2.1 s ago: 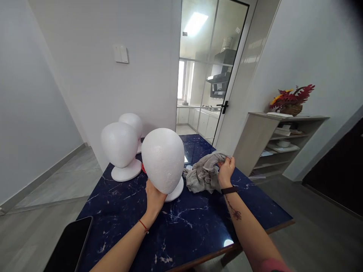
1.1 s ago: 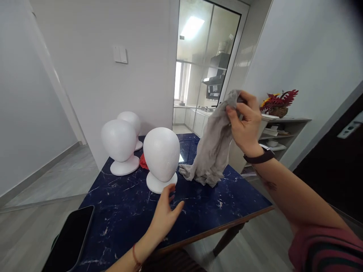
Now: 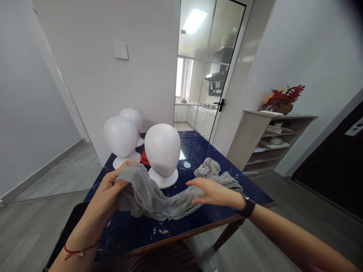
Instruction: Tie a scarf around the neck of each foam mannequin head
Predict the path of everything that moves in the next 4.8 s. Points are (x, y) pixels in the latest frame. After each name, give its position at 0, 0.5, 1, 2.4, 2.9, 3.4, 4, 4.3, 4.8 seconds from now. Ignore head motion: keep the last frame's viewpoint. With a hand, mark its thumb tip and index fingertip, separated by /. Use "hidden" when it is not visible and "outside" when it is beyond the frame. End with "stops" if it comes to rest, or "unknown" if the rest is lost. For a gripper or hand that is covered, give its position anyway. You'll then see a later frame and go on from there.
gray scarf: (170, 203) (177, 205) (194, 187) (188, 176) (149, 200) (152, 206) (150, 205) (152, 202) (156, 200)
left hand: (134, 175)/(140, 168) (134, 226)/(141, 187) (149, 239)/(159, 241) (134, 171)/(133, 172) (147, 192)/(158, 193) (148, 181)/(143, 175) (150, 183)/(148, 179) (153, 175)/(152, 174) (155, 181)/(163, 180)
right hand: (194, 203)/(186, 184) (199, 202)/(196, 202) (236, 158)/(216, 165) (180, 169)/(178, 170) (175, 173)/(174, 175) (176, 174)/(174, 175) unknown

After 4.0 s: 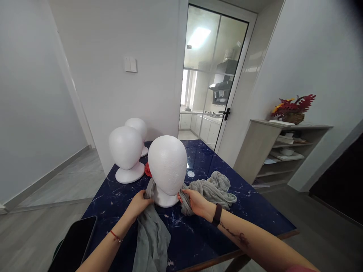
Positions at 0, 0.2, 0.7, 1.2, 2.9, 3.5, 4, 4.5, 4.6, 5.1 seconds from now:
gray scarf: (152, 225) (155, 223) (160, 221) (166, 218) hidden (155, 220) (173, 226) (170, 200) (168, 192) (162, 210)
left hand: (154, 199)/(151, 194) (156, 191)/(156, 189) (159, 198)/(168, 197) (163, 194)/(171, 194) unknown

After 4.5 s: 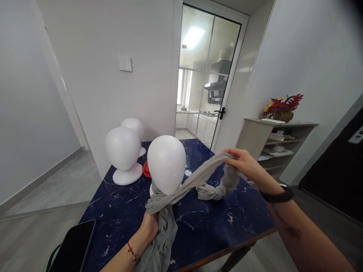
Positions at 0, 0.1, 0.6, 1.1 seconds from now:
gray scarf: (170, 200) (168, 192) (163, 210) (165, 213)
right hand: (222, 160)/(218, 158) (203, 141)/(198, 136) (159, 133)/(159, 135) (190, 166)/(195, 173)

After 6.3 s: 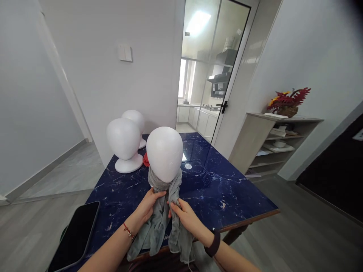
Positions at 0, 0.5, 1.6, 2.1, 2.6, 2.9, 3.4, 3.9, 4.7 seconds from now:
gray scarf: (164, 208) (156, 204) (169, 209) (167, 205) (164, 196) (163, 195) (170, 194) (171, 192) (169, 200)
left hand: (168, 192)/(168, 187) (150, 190)/(153, 191) (163, 211)/(172, 204) (167, 216)/(171, 211) (149, 208)/(148, 201) (153, 202)/(151, 200) (163, 203)/(170, 189) (162, 198)/(171, 191) (166, 197)/(159, 192)
right hand: (170, 201)/(170, 210) (174, 198)/(171, 208) (172, 192)/(164, 204) (171, 210)/(167, 201) (173, 200)/(172, 193) (175, 200)/(178, 192) (172, 199)/(174, 192) (170, 194)/(170, 190) (170, 192)/(167, 201)

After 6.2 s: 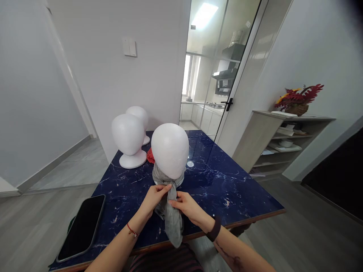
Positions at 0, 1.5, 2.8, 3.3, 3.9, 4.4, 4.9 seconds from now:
white foam mannequin head: (170, 152) (172, 152) (197, 120) stops
gray scarf: (171, 201) (170, 197) (196, 144) (196, 142) (195, 139) stops
coral red scarf: hidden hidden (162, 152) (162, 152) (162, 152) (159, 155) (186, 157)
left hand: (173, 185)/(173, 195) (159, 184)/(161, 175) (178, 174)/(179, 166) (178, 176)/(180, 168) (175, 172)/(179, 171) (159, 167)/(160, 161) (175, 174)/(179, 161)
right hand: (168, 200)/(168, 201) (177, 189)/(178, 170) (202, 134)/(202, 135) unknown

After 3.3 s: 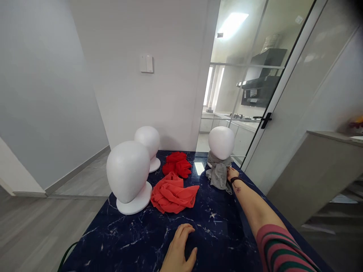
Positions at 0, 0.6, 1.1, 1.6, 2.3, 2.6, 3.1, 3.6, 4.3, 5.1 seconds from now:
coral red scarf: (172, 194) (172, 194) (166, 202) (207, 220) (208, 206) (210, 202) (228, 213) (242, 208) (247, 222) (239, 262)
white foam mannequin head: (129, 175) (129, 175) (129, 175) (129, 175) (129, 175) (129, 175) (127, 174) (157, 189) (168, 201) (168, 204)
left hand: (193, 251)/(197, 232) (188, 245)/(194, 245) (163, 226)/(166, 215) (188, 254)/(195, 230) (179, 240)/(187, 235) (142, 217)/(137, 210) (138, 197)/(123, 187) (168, 218)/(154, 202) (177, 226)/(157, 208) outside

